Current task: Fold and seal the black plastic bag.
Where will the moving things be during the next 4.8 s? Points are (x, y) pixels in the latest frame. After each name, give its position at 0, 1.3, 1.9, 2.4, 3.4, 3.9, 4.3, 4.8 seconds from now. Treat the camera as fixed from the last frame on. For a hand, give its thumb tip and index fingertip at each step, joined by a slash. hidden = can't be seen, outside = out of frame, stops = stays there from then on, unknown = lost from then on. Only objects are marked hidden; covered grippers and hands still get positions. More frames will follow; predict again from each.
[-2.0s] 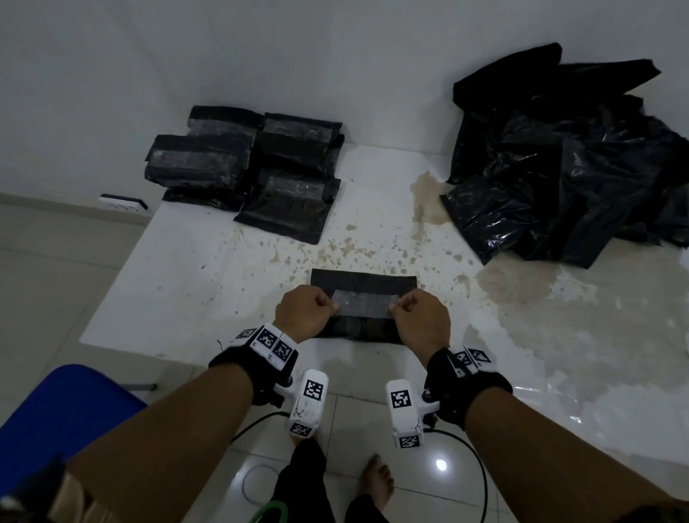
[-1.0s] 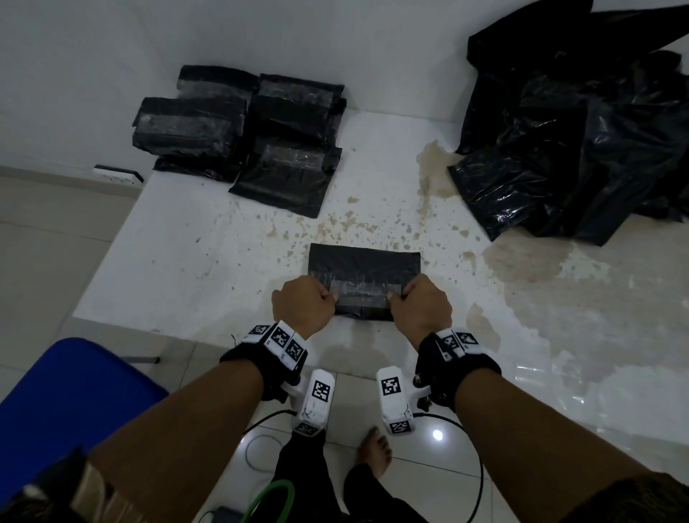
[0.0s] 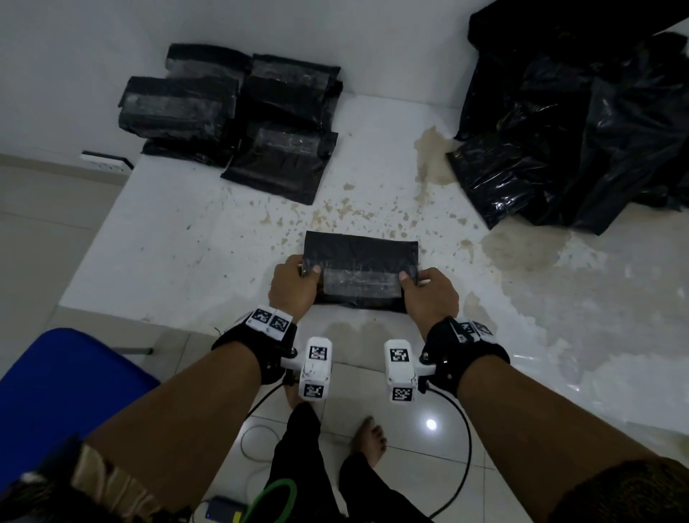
black plastic bag: (361, 271) (357, 261) (303, 170) (295, 157) (286, 147) stops
black plastic bag: (504, 178) (504, 178) (504, 178) (504, 178) (504, 178) (504, 178) (500, 175) (470, 166)
clear tape strip: (361, 283) (357, 276) (303, 182) (296, 165) (287, 153) (279, 152) stops
left hand: (328, 262)/(312, 266) (326, 270)/(315, 268) (248, 156)/(246, 154) (233, 161)/(232, 160) (285, 148)/(279, 156) (369, 183)/(362, 195) (362, 185)/(356, 198) (375, 177)/(366, 190)
right hand: (400, 270)/(415, 279) (399, 269)/(412, 271) (314, 187)/(320, 175) (297, 161)/(310, 158) (375, 152)/(394, 166) (508, 180)/(555, 206) (512, 171)/(522, 192) (494, 167)/(504, 155)

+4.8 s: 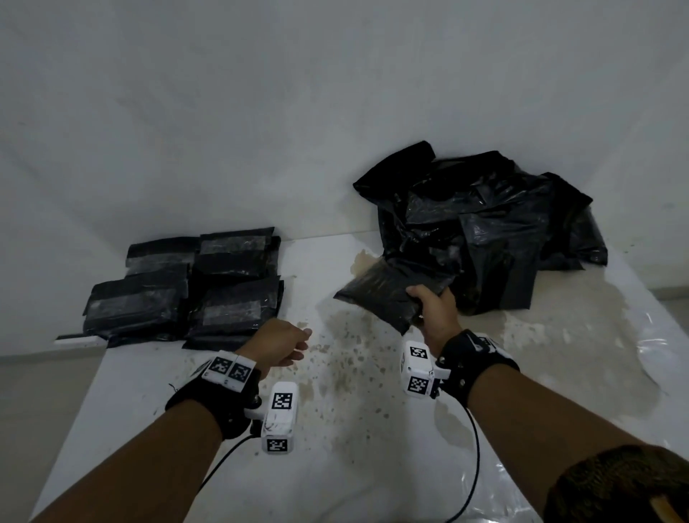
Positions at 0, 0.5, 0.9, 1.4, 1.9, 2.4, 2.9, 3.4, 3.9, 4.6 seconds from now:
black plastic bag: (393, 289) (333, 324) (298, 355) (294, 409) (290, 418) (291, 416) (290, 418) (285, 417) stops
left hand: (310, 329)/(307, 340) (266, 306)/(278, 319) (255, 327)/(262, 328) (255, 400)/(254, 385) (254, 392)/(254, 390) (249, 389)/(245, 396) (247, 366)/(243, 372) (235, 354)/(229, 366) (238, 349)/(234, 365) (240, 382)/(230, 397)
right hand: (407, 291)/(412, 279) (345, 336)/(339, 324) (308, 376)/(308, 359) (310, 424)/(308, 407) (311, 402)/(324, 425) (318, 378)/(332, 372) (303, 364)/(307, 357) (305, 360)/(312, 353) (317, 321)/(324, 318) (309, 363)/(328, 375)

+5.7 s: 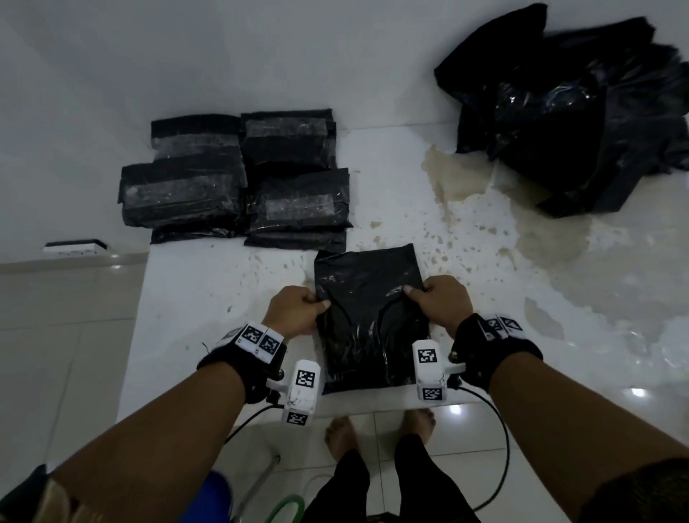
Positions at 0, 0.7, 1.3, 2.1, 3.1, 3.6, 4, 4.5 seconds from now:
black plastic bag: (369, 318) (373, 319) (374, 315) (373, 318) (374, 316) (375, 312) (378, 329) (376, 324)
left hand: (329, 301)/(316, 317) (333, 268)/(325, 267) (324, 248)/(322, 254) (332, 291)/(324, 301) (337, 300)/(323, 298) (325, 300)/(322, 291) (312, 303)/(321, 299) (315, 300)/(329, 305)
right hand: (404, 287)/(433, 302) (403, 265)/(412, 269) (413, 242)/(417, 253) (411, 280)/(426, 289) (408, 291)/(426, 298) (422, 288)/(429, 290) (433, 293)/(433, 292) (439, 278)/(429, 300)

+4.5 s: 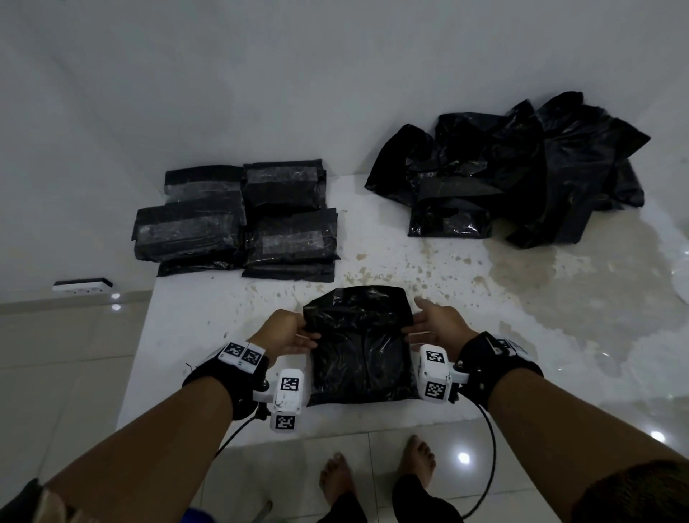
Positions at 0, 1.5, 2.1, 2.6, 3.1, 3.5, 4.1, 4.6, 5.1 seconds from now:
black plastic bag: (360, 345) (366, 360) (364, 360) (365, 362) (364, 362) (362, 363) (362, 361) (364, 362) (395, 326)
left hand: (303, 323)/(316, 329) (326, 336)/(311, 344) (327, 379)/(312, 344) (329, 382)/(309, 352) (330, 343)/(302, 349) (326, 320)/(309, 322) (314, 317)/(308, 333) (337, 376)/(313, 384) (370, 337)/(352, 343)
right hand: (415, 302)/(408, 322) (402, 311)/(414, 337) (396, 363)/(421, 365) (398, 368)/(427, 377) (401, 366)/(439, 365) (398, 307)/(410, 317) (398, 310)/(413, 324) (392, 371)/(429, 377) (425, 329)/(456, 343)

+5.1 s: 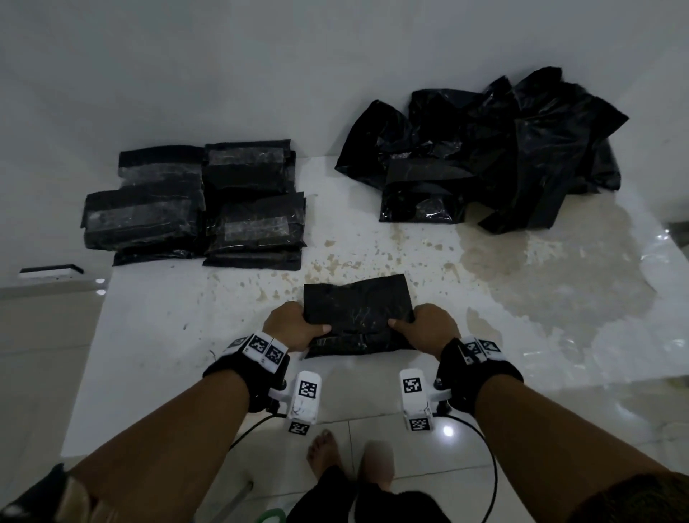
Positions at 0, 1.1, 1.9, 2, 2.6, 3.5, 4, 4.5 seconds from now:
left hand: (333, 328)/(314, 334) (354, 298)/(310, 282) (360, 333)/(303, 314) (358, 332)/(303, 315) (358, 331)/(297, 316) (358, 330)/(295, 315) (357, 330)/(299, 319) (359, 331)/(300, 322)
right hand: (390, 319)/(419, 333) (381, 308)/(411, 280) (480, 324)/(485, 307) (491, 336)/(496, 314) (525, 374)/(527, 332) (495, 339)/(491, 325) (501, 333)/(497, 323) (508, 315)/(496, 324)

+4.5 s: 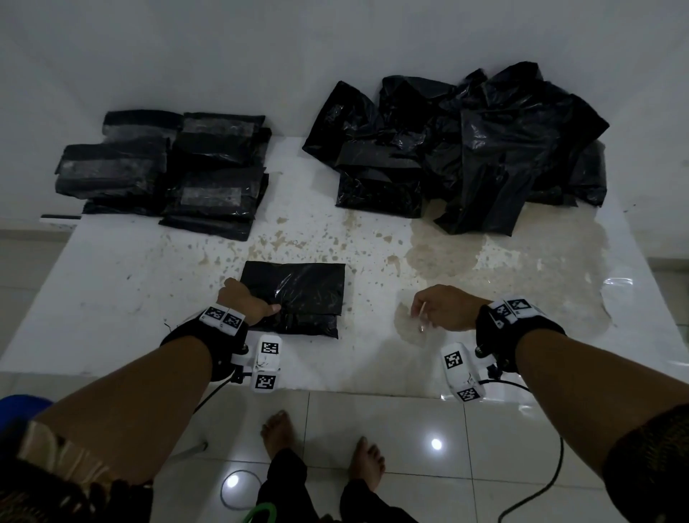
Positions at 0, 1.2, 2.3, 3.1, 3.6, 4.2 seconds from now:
clear tape strip: (422, 327) (423, 319) (383, 287) (313, 248) (310, 246) (277, 228)
left hand: (281, 306)/(229, 288) (280, 306)/(231, 288) (269, 317)/(281, 303) (267, 260)/(267, 262) (281, 263)/(282, 262) (264, 243)/(264, 231)
right hand: (433, 314)/(418, 321) (426, 307)/(421, 310) (377, 264)/(378, 263) (321, 222)/(320, 220) (322, 223)/(321, 221) (287, 202)/(287, 201)

